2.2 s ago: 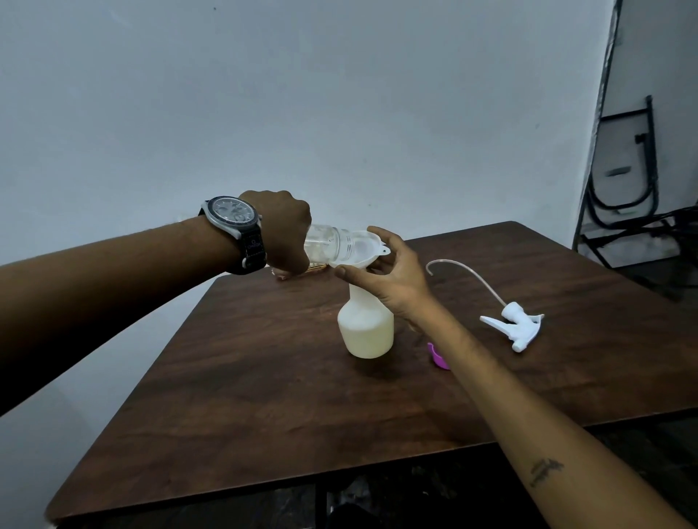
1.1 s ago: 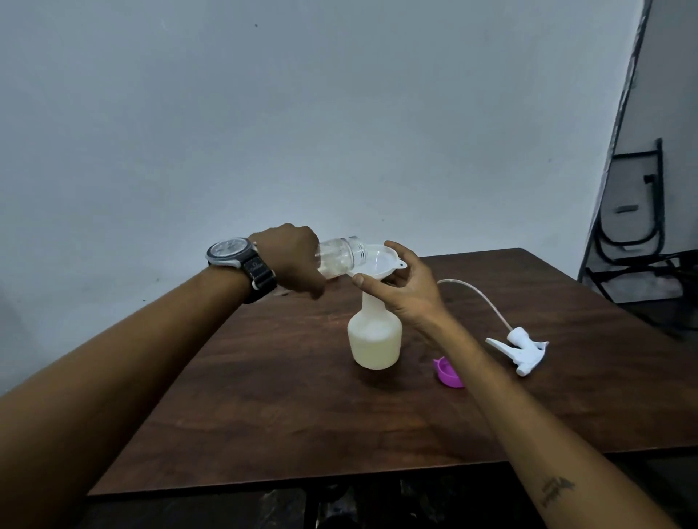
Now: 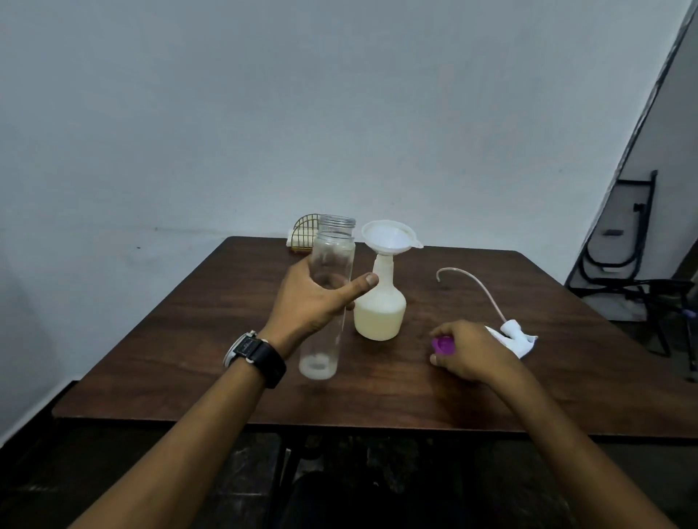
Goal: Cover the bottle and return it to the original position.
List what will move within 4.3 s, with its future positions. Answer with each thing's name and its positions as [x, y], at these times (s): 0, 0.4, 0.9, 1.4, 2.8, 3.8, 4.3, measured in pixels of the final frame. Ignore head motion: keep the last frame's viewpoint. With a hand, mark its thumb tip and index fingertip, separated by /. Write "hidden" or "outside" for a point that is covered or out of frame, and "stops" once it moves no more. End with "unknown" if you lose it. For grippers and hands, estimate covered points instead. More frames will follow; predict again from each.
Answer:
tall clear bottle: [327, 297] [346, 316] [352, 305] [346, 310] [340, 332] [344, 303] [342, 305]
purple bottle cap: [444, 345] [434, 249] [367, 222] [369, 238] [388, 269] [387, 248] [387, 251]
left hand: [375, 276]/[350, 271] [393, 297]/[371, 285] [400, 294]/[374, 284] [391, 303]/[372, 287] [381, 347]/[377, 329] [376, 307]/[360, 293] [376, 312]/[363, 297]
right hand: [429, 359]/[430, 334] [423, 236]/[433, 214] [371, 221]/[385, 210] [381, 244]/[382, 222] [405, 287]/[377, 257] [387, 220]/[382, 250] [426, 174]/[418, 251]

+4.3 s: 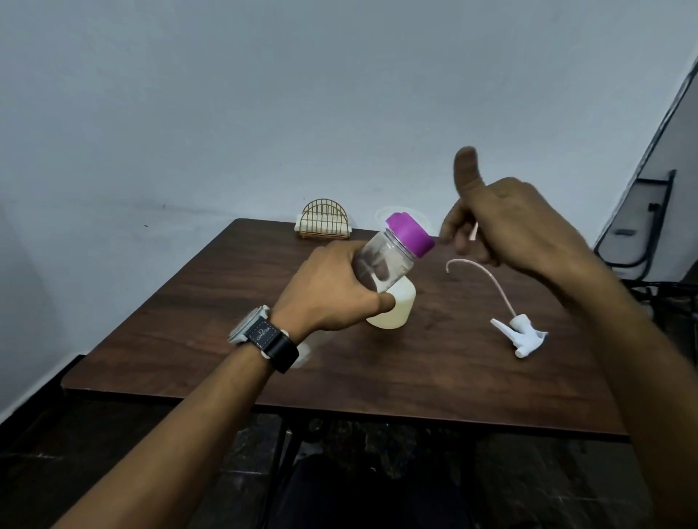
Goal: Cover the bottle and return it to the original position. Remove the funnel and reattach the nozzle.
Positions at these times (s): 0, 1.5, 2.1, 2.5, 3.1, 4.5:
tall clear bottle: [354, 290] [385, 274] [449, 166] [445, 198] [447, 213] [453, 180]
purple bottle cap: [410, 235] [417, 193] [479, 116] [455, 161] [455, 177] [457, 174]
left hand: [390, 299]/[376, 283] [447, 267]/[403, 226] [349, 174]/[353, 180] [349, 235]/[347, 228] [353, 247]/[355, 236] [409, 292]/[391, 252]
right hand: [452, 156]/[436, 238] [403, 230]/[407, 162] [455, 135]/[482, 94] [440, 177]/[456, 151] [442, 203]/[460, 174] [391, 241]/[394, 200]

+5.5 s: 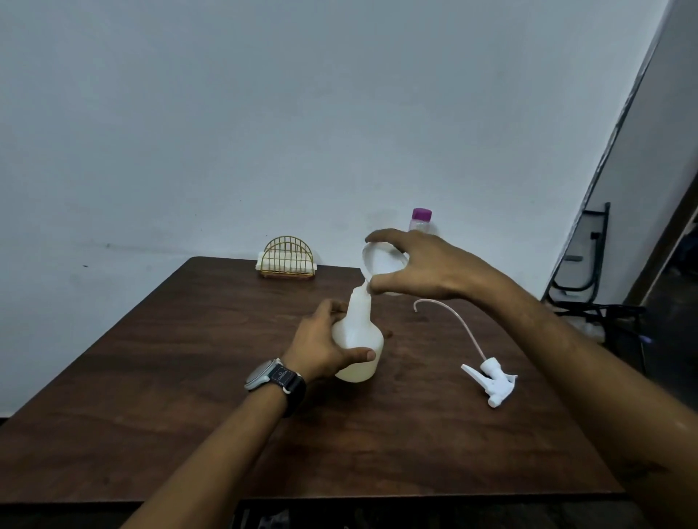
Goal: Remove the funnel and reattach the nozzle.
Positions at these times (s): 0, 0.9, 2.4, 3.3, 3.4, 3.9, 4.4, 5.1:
white plastic funnel: [383, 262] [428, 239] [438, 280] stops
white trigger nozzle with tube: [495, 382] [495, 382] [495, 382] [495, 382] [495, 394] [505, 322] [512, 330] [495, 337]
left hand: [375, 355]/[345, 305] [329, 268]/[314, 266] [318, 303]/[317, 284] [347, 328]/[328, 301] [359, 337]/[331, 302] [374, 356]/[332, 302] [368, 348]/[325, 304] [370, 349]/[325, 307]
right hand: [366, 280]/[365, 235] [419, 243]/[437, 215] [449, 281]/[473, 271] [468, 405]/[486, 355] [476, 405]/[484, 361] [486, 327]/[483, 307] [499, 331]/[485, 315] [481, 344]/[471, 327]

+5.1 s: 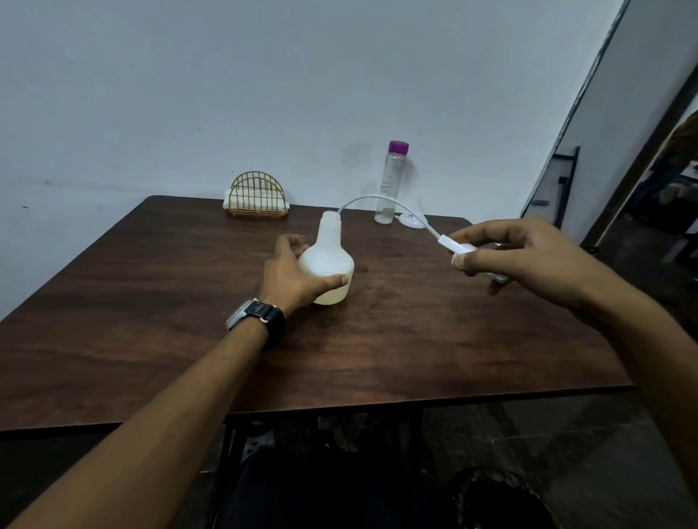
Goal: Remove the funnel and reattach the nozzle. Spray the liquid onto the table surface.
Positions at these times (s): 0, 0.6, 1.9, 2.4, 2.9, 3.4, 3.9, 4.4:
white trigger nozzle with tube: [469, 254] [413, 214] [320, 199] [331, 192] [334, 192] [338, 193] stops
left hand: [346, 278]/[299, 240] [345, 279]/[299, 242] [342, 282]/[303, 243] [343, 282]/[304, 245] [342, 281]/[304, 246] [342, 282]/[304, 246] [347, 282]/[304, 247] [360, 277]/[309, 249]
right hand: [456, 260]/[447, 245] [398, 223]/[392, 206] [334, 212]/[315, 201] [302, 220]/[334, 207] [313, 220]/[350, 179] [322, 215]/[356, 178] [321, 214]/[348, 189] [323, 212]/[338, 196]

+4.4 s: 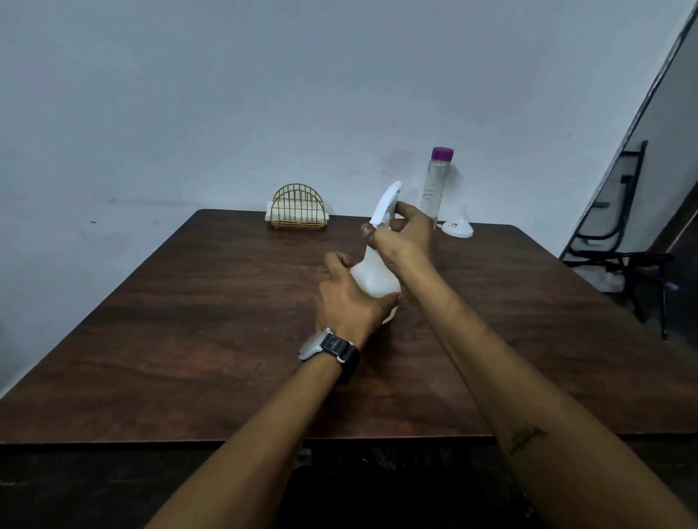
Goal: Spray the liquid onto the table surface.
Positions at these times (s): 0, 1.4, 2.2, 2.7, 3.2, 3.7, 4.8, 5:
translucent white spray bottle: [375, 281] [503, 338] [542, 371] [489, 379] [517, 367] [532, 373] [497, 378] [457, 336]
white trigger nozzle with tube: [385, 206] [428, 270] [453, 285] [385, 304] [434, 280] [463, 278] [430, 270] [455, 230]
left hand: [405, 295]/[351, 265] [335, 284]/[311, 262] [343, 281]/[326, 261] [298, 277]/[280, 257] [324, 288]/[306, 267] [336, 290]/[316, 268] [336, 285]/[315, 267] [345, 282]/[325, 263]
right hand: [366, 227]/[381, 210] [424, 290]/[421, 297] [439, 304]/[462, 312] [376, 325]/[399, 334] [425, 297]/[419, 307] [434, 279]/[447, 313] [397, 281]/[404, 294] [417, 253]/[422, 242]

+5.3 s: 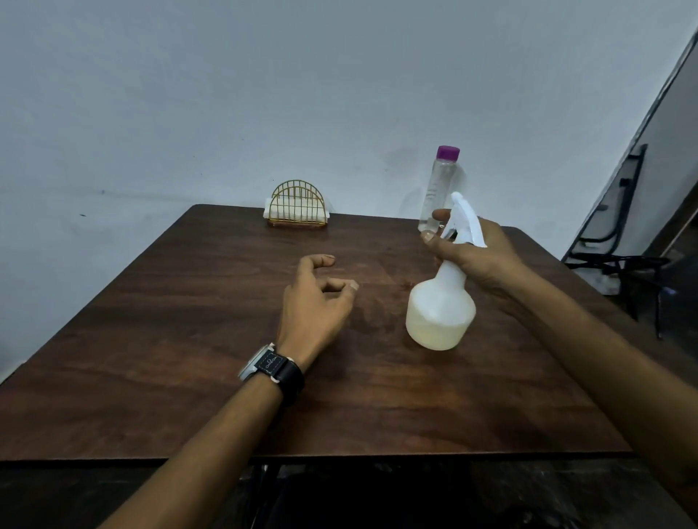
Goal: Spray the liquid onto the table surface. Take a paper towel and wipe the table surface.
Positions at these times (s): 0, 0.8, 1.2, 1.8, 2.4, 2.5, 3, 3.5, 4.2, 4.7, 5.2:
translucent white spray bottle: [441, 309] [403, 238] [380, 210] [373, 199] [373, 199] [373, 199] [373, 199] [373, 199] [373, 199] [373, 199] hidden
white trigger nozzle with tube: [464, 221] [421, 174] [392, 158] stops
white paper towel: hidden hidden hidden hidden hidden hidden hidden hidden [305, 208] [318, 195] [369, 217]
left hand: [355, 281]/[333, 260] [332, 260]/[314, 241] [337, 257]/[316, 237] [329, 260]/[312, 241] [327, 258]/[311, 240] [327, 258]/[311, 240] [327, 258]/[313, 240] [326, 258]/[312, 240] [326, 259]/[312, 240] [326, 257]/[312, 238] [338, 233]/[317, 218]
right hand: [423, 233]/[432, 216] [382, 254]/[408, 224] [363, 222]/[390, 197] [331, 197]/[334, 197] [311, 209]/[329, 205] [314, 211]/[330, 208] [320, 203]/[325, 199] [327, 202]/[328, 204] [319, 203]/[326, 203] [326, 183]/[329, 187] [372, 180]/[382, 177]

